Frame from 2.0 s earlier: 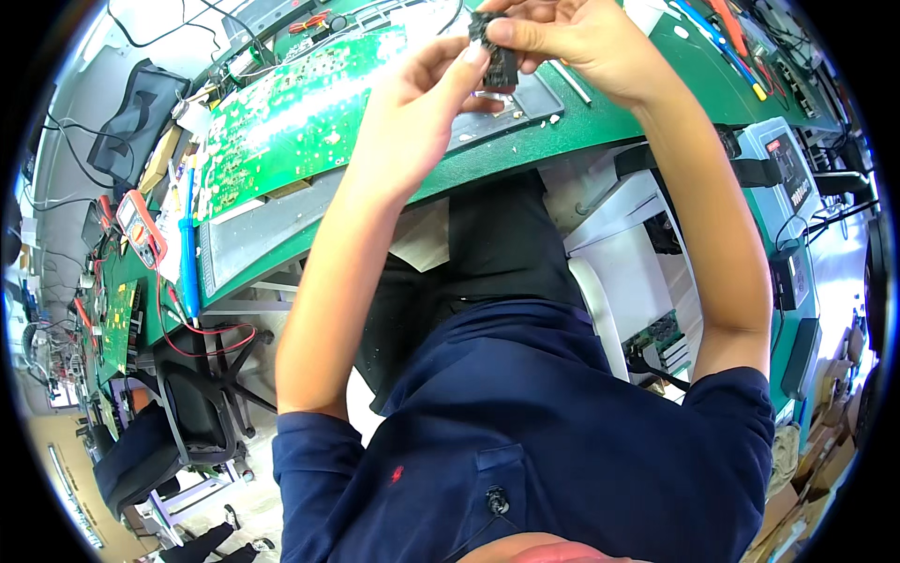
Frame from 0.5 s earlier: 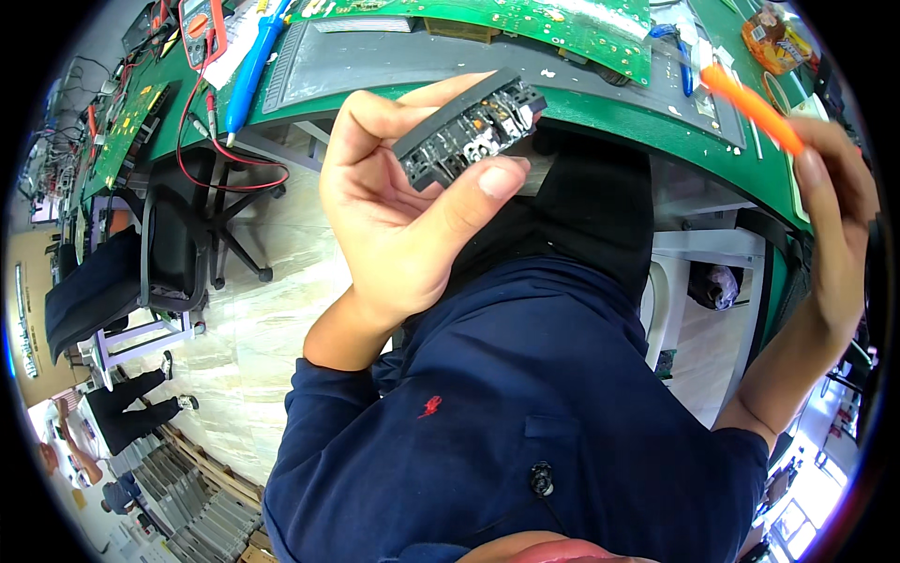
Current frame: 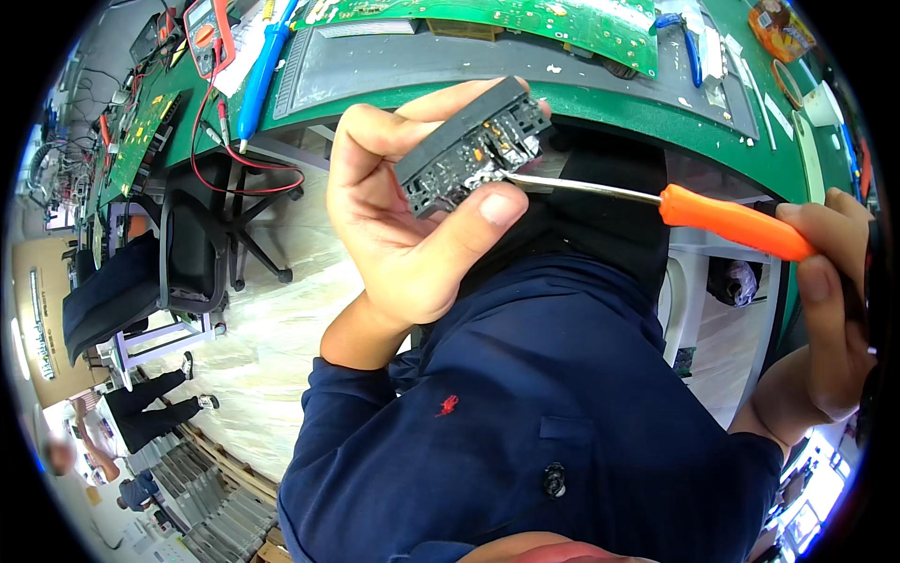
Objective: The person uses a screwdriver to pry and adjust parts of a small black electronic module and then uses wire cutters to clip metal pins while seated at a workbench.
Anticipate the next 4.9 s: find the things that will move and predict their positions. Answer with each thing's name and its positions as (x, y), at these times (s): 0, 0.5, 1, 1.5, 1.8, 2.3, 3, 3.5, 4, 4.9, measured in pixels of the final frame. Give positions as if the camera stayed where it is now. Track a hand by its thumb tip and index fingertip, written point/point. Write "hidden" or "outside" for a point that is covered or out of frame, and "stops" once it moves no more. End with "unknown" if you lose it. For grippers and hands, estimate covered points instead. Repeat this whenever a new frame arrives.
small black electronic module: (471, 145) (473, 151) (476, 153) (480, 160) (473, 160) (450, 169) (477, 171) (454, 170) (423, 169) (448, 168)
orange-handled screwdriver: (678, 207) (668, 213) (671, 216) (673, 220) (666, 223) (656, 242) (670, 240) (647, 245) (644, 246) (661, 216)
left hand: (517, 202)/(432, 108) (515, 215)/(434, 114) (504, 226)/(437, 113) (515, 215)/(448, 123) (511, 203)/(437, 131) (499, 222)/(411, 157) (522, 229)/(441, 135) (493, 235)/(415, 149) (456, 269)/(382, 135) (479, 216)/(409, 150)
right hand: (824, 255)/(815, 209) (821, 267)/(812, 226) (828, 270)/(817, 228) (824, 268)/(813, 226) (813, 275)/(803, 238) (809, 297)/(801, 241) (811, 303)/(801, 235) (793, 317)/(784, 250) (790, 307)/(766, 231) (796, 261)/(765, 218)

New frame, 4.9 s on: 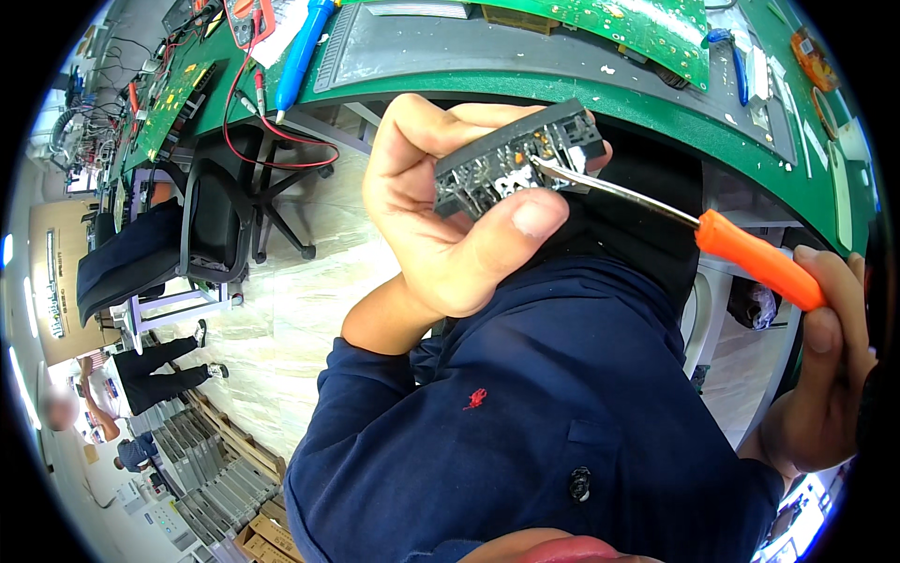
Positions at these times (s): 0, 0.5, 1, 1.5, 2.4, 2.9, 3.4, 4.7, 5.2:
small black electronic module: (517, 156) (523, 159) (531, 160) (539, 158) (511, 128) (496, 130) (507, 143) (549, 176) (553, 189)
orange-handled screwdriver: (710, 232) (717, 231) (719, 233) (712, 227) (699, 195) (757, 173) (732, 241) (740, 275) (742, 276)
left hand: (550, 210)/(473, 134) (547, 205)/(483, 132) (555, 205)/(485, 125) (566, 191)/(513, 149) (542, 157)/(461, 114) (502, 219)/(468, 92) (528, 256)/(462, 110) (556, 287)/(494, 137) (546, 316)/(506, 142)
right hand: (829, 293)/(805, 247) (822, 299)/(805, 246) (821, 294)/(805, 249) (819, 284)/(803, 246) (813, 256)/(793, 216) (832, 243)/(797, 209) (832, 309)/(822, 257) (835, 350)/(824, 285) (834, 349)/(823, 287)

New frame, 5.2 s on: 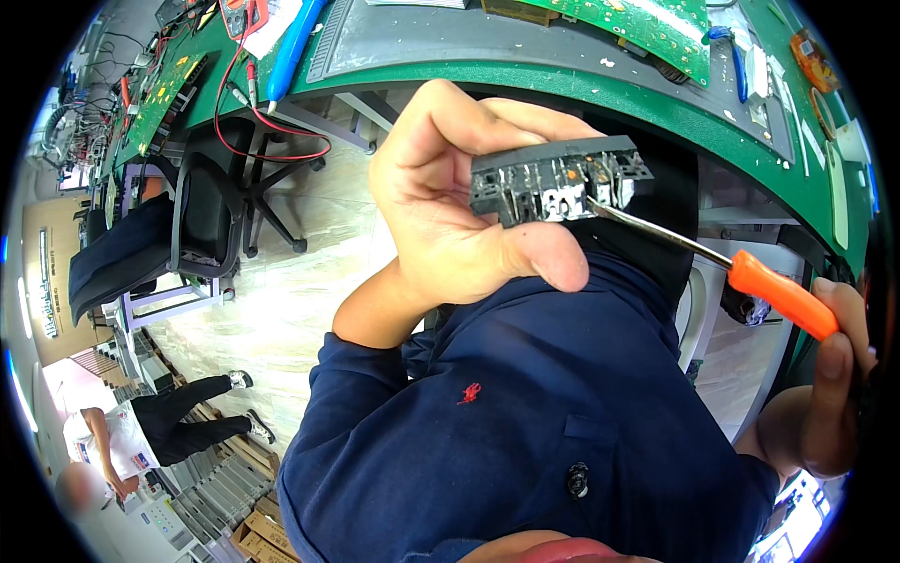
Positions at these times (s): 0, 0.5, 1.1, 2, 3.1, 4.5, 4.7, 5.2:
small black electronic module: (558, 179) (563, 182) (574, 190) (556, 159) (565, 161) (489, 134) (490, 136) (494, 140)
orange-handled screwdriver: (742, 272) (743, 274) (742, 281) (726, 234) (693, 313) (585, 298) (582, 307) (585, 307)
left hand: (550, 310)/(508, 130) (547, 306)/(520, 124) (578, 292)/(531, 134) (602, 224)/(522, 112) (531, 154)/(574, 138) (370, 96)/(503, 80) (377, 93)/(506, 84) (381, 97)/(511, 91)
right hand: (834, 347)/(822, 285) (836, 349)/(823, 290) (833, 344)/(821, 288) (826, 297)/(824, 243) (655, 335)/(667, 254) (579, 321)/(563, 238) (573, 330)/(566, 235) (580, 328)/(572, 230)

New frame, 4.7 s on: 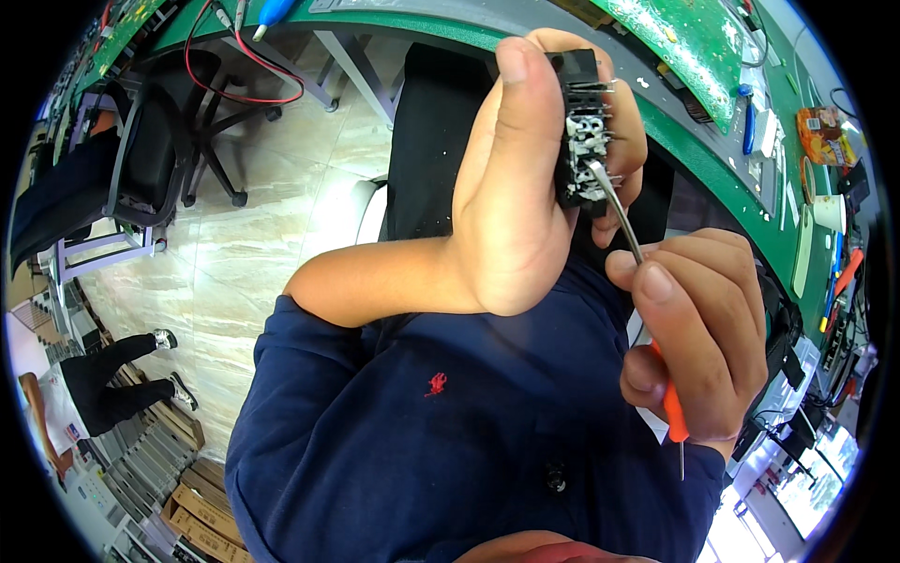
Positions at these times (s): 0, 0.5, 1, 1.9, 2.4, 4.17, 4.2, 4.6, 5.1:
small black electronic module: (582, 129) (584, 135) (574, 133) (591, 153) (589, 139) (596, 178) (596, 178) (595, 178) (586, 183)
orange-handled screwdriver: (655, 338) (658, 338) (649, 324) (687, 329) (685, 321) (722, 321) (723, 321) (721, 321) (726, 289)
left hand: (465, 29)/(606, 80) (469, 36)/(606, 89) (466, 49)/(591, 92) (508, 54)/(610, 103) (482, 51)/(613, 101) (545, 60)/(658, 144) (549, 63)/(659, 147) (535, 64)/(640, 168) (553, 75)/(623, 168)
right hand: (635, 357)/(654, 263) (643, 356)/(659, 260) (645, 333)/(640, 246) (655, 350)/(646, 259) (660, 374)/(647, 255) (779, 378)/(694, 275) (778, 376)/(695, 273) (781, 360)/(683, 276) (798, 276)/(694, 248)

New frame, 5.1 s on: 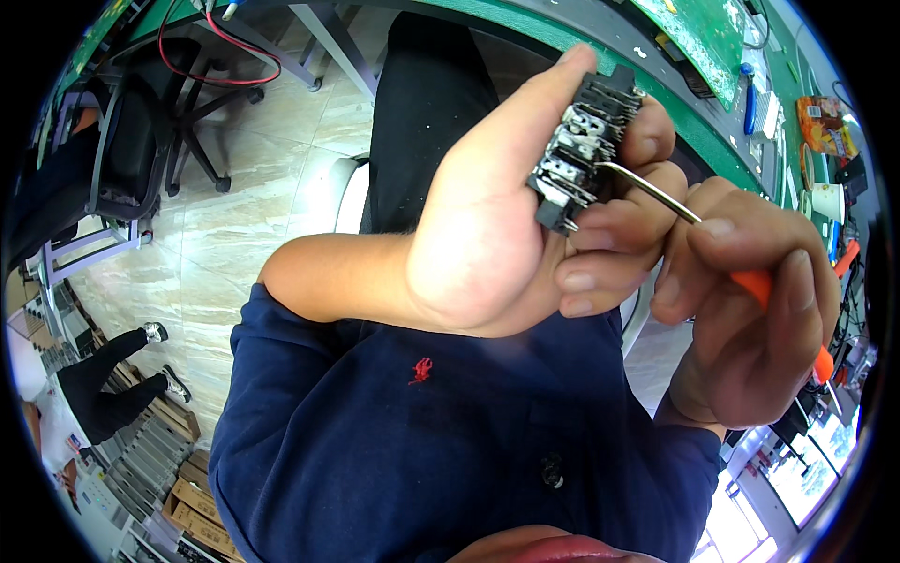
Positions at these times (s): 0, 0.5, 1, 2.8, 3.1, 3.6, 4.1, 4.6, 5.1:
small black electronic module: (584, 149) (583, 133) (593, 151) (619, 108) (633, 118) (625, 117) (624, 120) (627, 117) (650, 78)
orange-handled screwdriver: (745, 277) (717, 273) (711, 302) hidden hidden hidden hidden hidden hidden
silver metal craft knife: hidden hidden hidden (762, 234) (715, 213) (692, 186) (687, 187) (671, 184) (676, 174)
left hand: (544, 30)/(627, 133) outside/(633, 140) outside/(642, 147) outside/(640, 87) (551, 13)/(644, 92) (549, 8)/(646, 86) (602, 38)/(643, 87) (634, 84)/(613, 79) (661, 101)/(601, 62)
right hand: (822, 269)/(711, 228) (782, 310)/(702, 195) (764, 358)/(686, 245) (778, 244)/(794, 204) (724, 244)/(737, 192) (707, 208)/(707, 145) (707, 208)/(708, 154) (694, 223)/(690, 167) (694, 206)/(696, 162)

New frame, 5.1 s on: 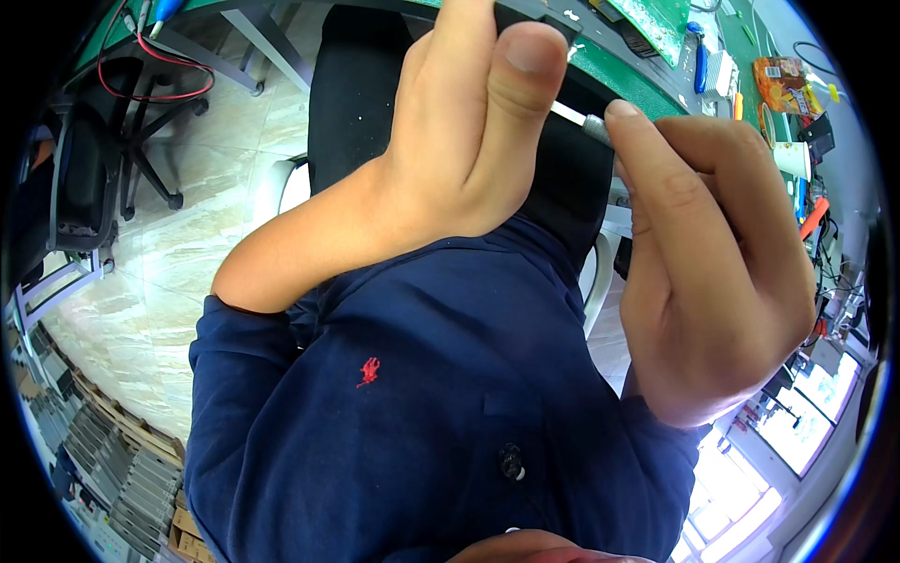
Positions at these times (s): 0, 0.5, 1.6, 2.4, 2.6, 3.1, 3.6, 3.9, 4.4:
small black electronic module: (560, 28) (561, 27) (539, 61) (540, 98) (543, 98) (549, 102) (567, 126) (555, 100) (546, 92)
silver metal craft knife: (600, 129) (578, 118) (615, 105) (644, 144) (636, 142) (581, 130) (584, 149) (585, 130) (615, 142)
left hand: (561, 45)/(512, 24) (559, 53)/(517, 32) outside/(521, 47) outside/(546, 69) outside/(548, 70) outside/(567, 85) outside/(552, 85) outside/(547, 83) outside/(524, 83)
right hand: (628, 163)/(620, 111) (578, 122)/(591, 90) (600, 102)/(629, 86) (629, 130)/(644, 105) (613, 127)/(615, 97) (587, 116)/(594, 105) (594, 141)/(604, 138) (592, 134)/(601, 123) (562, 133)/(606, 115)

